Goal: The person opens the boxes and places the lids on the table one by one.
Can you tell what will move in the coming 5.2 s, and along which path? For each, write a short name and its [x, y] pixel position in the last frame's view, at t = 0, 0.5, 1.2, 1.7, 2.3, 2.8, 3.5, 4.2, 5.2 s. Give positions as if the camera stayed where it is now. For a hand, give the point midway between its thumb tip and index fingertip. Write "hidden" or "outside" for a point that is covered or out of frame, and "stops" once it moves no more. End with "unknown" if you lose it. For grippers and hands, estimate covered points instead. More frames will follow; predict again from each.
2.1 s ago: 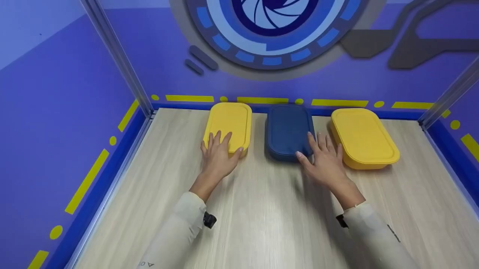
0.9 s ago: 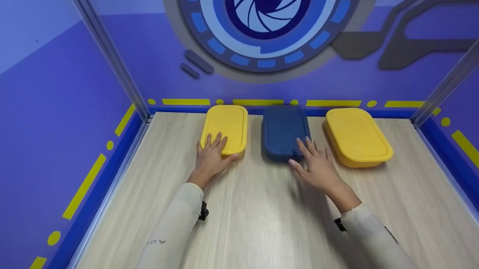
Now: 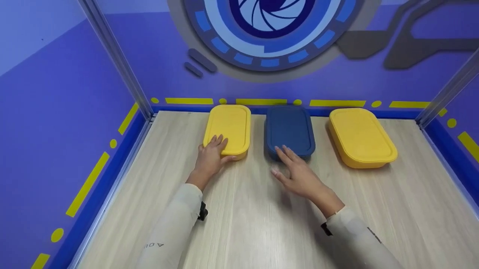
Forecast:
right hand: [276, 162] [253, 167] [243, 157] [244, 154] stops

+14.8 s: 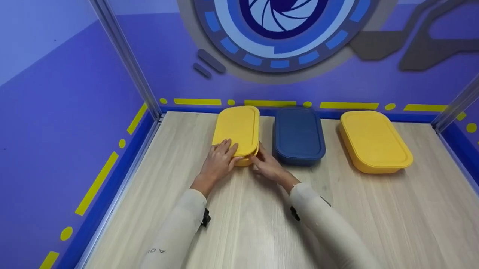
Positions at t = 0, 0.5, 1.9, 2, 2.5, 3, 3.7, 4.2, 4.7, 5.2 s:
yellow plastic lid: [236, 131] [236, 128] [223, 115] [221, 118] [213, 122] [212, 123] [202, 126] [196, 129] [197, 137] [196, 137]
left hand: [242, 154] [245, 151] [219, 140] [218, 139] [212, 139] [211, 137] [194, 136] [186, 140] [186, 149] [192, 152]

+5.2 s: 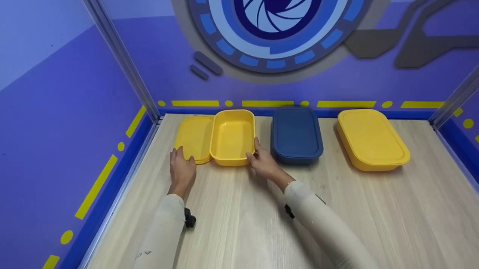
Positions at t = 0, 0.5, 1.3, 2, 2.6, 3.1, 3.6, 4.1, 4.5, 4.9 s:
left hand: [191, 154] [193, 158] [194, 158] [194, 155] [197, 152] [215, 152] [243, 163] [254, 164] [276, 156] [289, 151]
right hand: [254, 148] [254, 148] [254, 147] [252, 147] [262, 146] [291, 150] [320, 151] [327, 149] [324, 150] [317, 149]

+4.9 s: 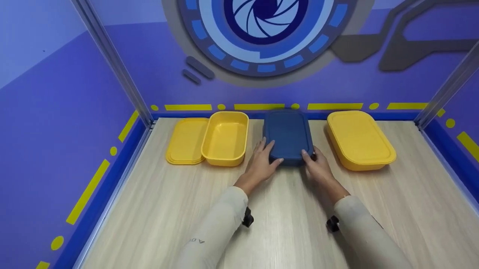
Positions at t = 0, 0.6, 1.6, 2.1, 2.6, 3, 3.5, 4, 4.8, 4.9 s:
dark blue lidded box: [288, 137] [288, 138] [288, 138] [288, 138] [288, 137] [288, 137] [288, 137] [291, 137] [301, 137] [302, 138]
left hand: [280, 152] [284, 155] [286, 154] [287, 156] [288, 155] [293, 156] [294, 158] [297, 159] [305, 159] [307, 159]

